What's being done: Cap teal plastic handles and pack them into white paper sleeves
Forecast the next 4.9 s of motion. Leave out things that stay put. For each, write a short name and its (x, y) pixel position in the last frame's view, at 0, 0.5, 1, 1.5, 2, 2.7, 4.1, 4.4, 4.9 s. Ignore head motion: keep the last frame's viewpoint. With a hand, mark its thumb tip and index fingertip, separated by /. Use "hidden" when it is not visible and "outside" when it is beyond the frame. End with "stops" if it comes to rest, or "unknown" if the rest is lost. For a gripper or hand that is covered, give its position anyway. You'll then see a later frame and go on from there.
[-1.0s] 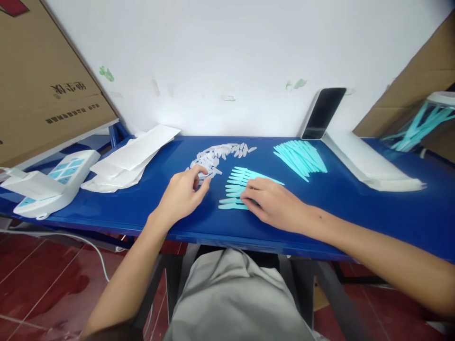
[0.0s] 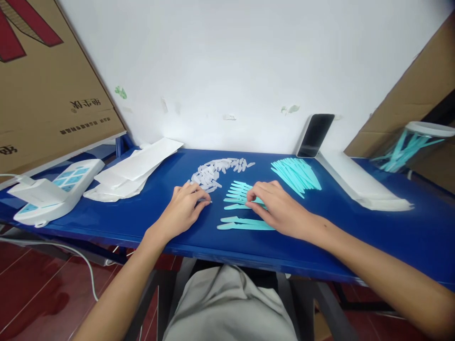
teal plastic handle: (246, 207) (244, 209) (246, 207) (244, 212) (242, 217) (245, 220) stops
teal plastic handle: hidden hidden hidden hidden (239, 209) (238, 211) (241, 209) (245, 217) (245, 217)
translucent plastic cap: (209, 202) (218, 195) (232, 206) (229, 209) (228, 212) hidden (232, 216) stops
translucent plastic cap: hidden hidden hidden hidden (211, 194) (214, 200) (231, 205) (232, 209) hidden
left hand: (209, 200)/(210, 202) (219, 194)/(213, 194) (231, 205)/(230, 207) (202, 192)/(206, 183) (209, 199)/(212, 195) (213, 202)/(214, 200) (215, 204)/(211, 206) (216, 205)/(214, 207) (216, 202)/(216, 204)
right hand: (248, 204)/(252, 207) (248, 207)/(245, 206) (247, 209)/(243, 210) (245, 213)/(238, 212) (247, 210)/(244, 211) (246, 216)/(246, 217) (248, 211)/(247, 214) (249, 209)/(252, 211) (250, 205)/(254, 207)

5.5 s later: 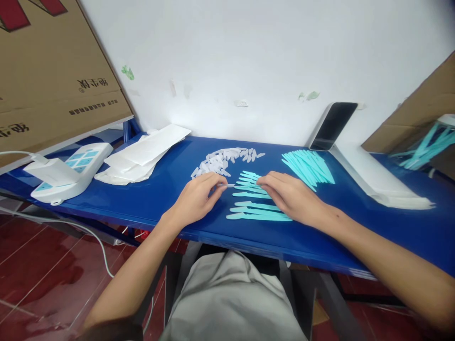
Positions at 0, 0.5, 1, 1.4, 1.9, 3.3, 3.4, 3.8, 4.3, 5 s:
teal plastic handle: (256, 189) (254, 192) (256, 200) (263, 203) stops
teal plastic handle: hidden hidden hidden hidden (260, 183) (270, 176) (273, 169) (267, 179) (265, 179) (261, 183)
translucent plastic cap: (230, 186) (238, 191) (241, 199) (244, 201) (244, 201) (244, 201) (244, 201) (244, 201) (244, 201) hidden
translucent plastic cap: hidden hidden hidden hidden hidden hidden hidden (272, 322) (235, 170) (239, 181)
left hand: (225, 187)/(226, 188) (235, 193)/(239, 193) (215, 184)/(215, 175) (219, 187)/(222, 184) (223, 189)/(225, 190) (241, 302)/(238, 289) (240, 301)/(236, 292) (261, 318)/(268, 321) (238, 175)/(231, 172) (242, 184)/(242, 183)
right hand: (264, 187)/(256, 188) (257, 193)/(249, 193) (261, 197)/(255, 200) (263, 194)/(261, 199) (263, 188)/(262, 190) (268, 176)/(264, 174) (273, 172)/(270, 170) (269, 181)/(263, 180) (267, 183)/(263, 184) (264, 187)/(258, 189)

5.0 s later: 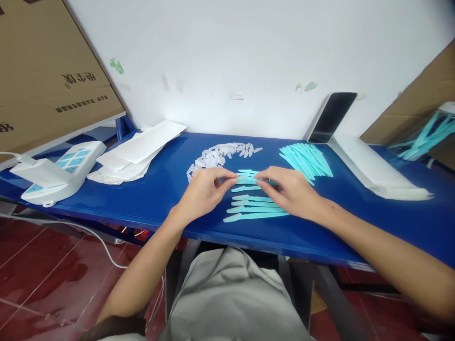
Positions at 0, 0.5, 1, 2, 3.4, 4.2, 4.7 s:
teal plastic handle: (257, 179) (257, 193) stops
teal plastic handle: hidden hidden (253, 187) (257, 187) (256, 172) (257, 175) (258, 178)
translucent plastic cap: (235, 177) (241, 192) stops
translucent plastic cap: hidden hidden hidden (219, 184) (223, 165) (230, 173) (236, 178)
left hand: (239, 180)/(238, 179) (235, 227)/(229, 206) (236, 215)/(239, 194) (217, 182)/(221, 184) (223, 166)/(222, 163) (229, 175)/(228, 172) (233, 178)/(232, 179)
right hand: (261, 183)/(255, 185) (262, 192)/(265, 199) (261, 189)/(259, 193) (263, 188)/(264, 192) (266, 176)/(266, 180) (264, 177)/(263, 178) (270, 173)/(270, 176)

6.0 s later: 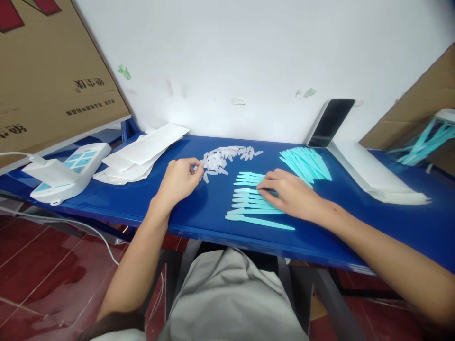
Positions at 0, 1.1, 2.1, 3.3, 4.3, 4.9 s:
teal plastic handle: (251, 184) (258, 181) (255, 179) (255, 184) (257, 192) (259, 193)
translucent plastic cap: (200, 168) (221, 187) (230, 180) (235, 187) (242, 191) (242, 191)
left hand: (203, 167)/(203, 175) (219, 186)/(219, 189) (226, 182)/(232, 180) (234, 187)/(235, 190) (246, 193)/(245, 193) (235, 187)/(232, 181)
right hand: (260, 190)/(257, 192) (266, 181)/(265, 183) (268, 182)/(255, 179) (264, 187)/(260, 185) (259, 193)/(254, 193) (265, 183)/(255, 180)

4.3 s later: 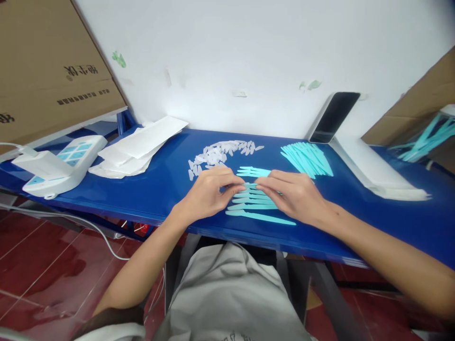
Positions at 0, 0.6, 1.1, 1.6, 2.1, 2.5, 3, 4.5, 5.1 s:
teal plastic handle: (255, 175) (255, 175) (255, 175) (258, 175) (263, 172) (267, 160) (264, 166) (257, 180) (262, 180)
translucent plastic cap: hidden hidden (199, 161) (193, 169) (190, 164) (190, 164) (193, 177) (239, 179) (242, 182)
left hand: (247, 188)/(246, 188) (235, 181)/(233, 175) (199, 163)/(196, 168) (196, 175)/(195, 167) (195, 174)/(184, 177) (189, 174)/(189, 170) (195, 178)/(189, 177) (238, 179)/(236, 186) (214, 164)/(208, 170)
right hand: (261, 188)/(255, 187) (267, 177)/(256, 174) (262, 181)/(255, 183) (266, 177)/(262, 177) (268, 174)/(272, 176) (271, 167)/(276, 172) (268, 170)/(269, 172) (264, 183)/(258, 187) (269, 177)/(260, 175)

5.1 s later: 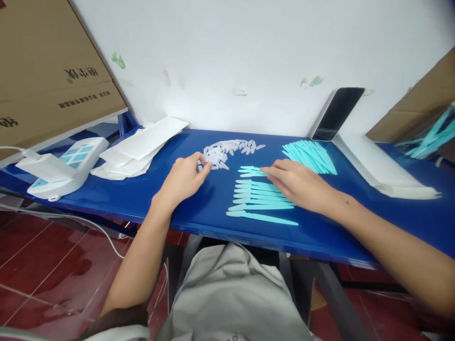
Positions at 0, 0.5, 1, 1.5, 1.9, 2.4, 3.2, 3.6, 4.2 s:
teal plastic handle: (259, 174) (259, 172) (261, 172) (265, 172) (265, 165) (259, 177) (257, 168) (261, 172) (262, 176)
translucent plastic cap: hidden hidden (217, 176) (218, 180) (219, 181) (229, 174) (235, 168) (247, 167) (245, 173)
left hand: (215, 164)/(209, 171) (222, 179)/(220, 164) (217, 177)/(220, 178) (219, 179)/(214, 182) (222, 182)/(211, 186) (234, 180)/(226, 181) (234, 169)/(234, 161) (224, 151)/(223, 157) (227, 163)/(229, 166)
right hand: (270, 177)/(261, 175) (267, 178)/(261, 178) (269, 175)/(264, 176) (274, 173)/(266, 173) (273, 167)/(268, 168) (261, 177)/(257, 178) (264, 173)/(256, 170) (265, 171)/(257, 170) (270, 167)/(264, 167)

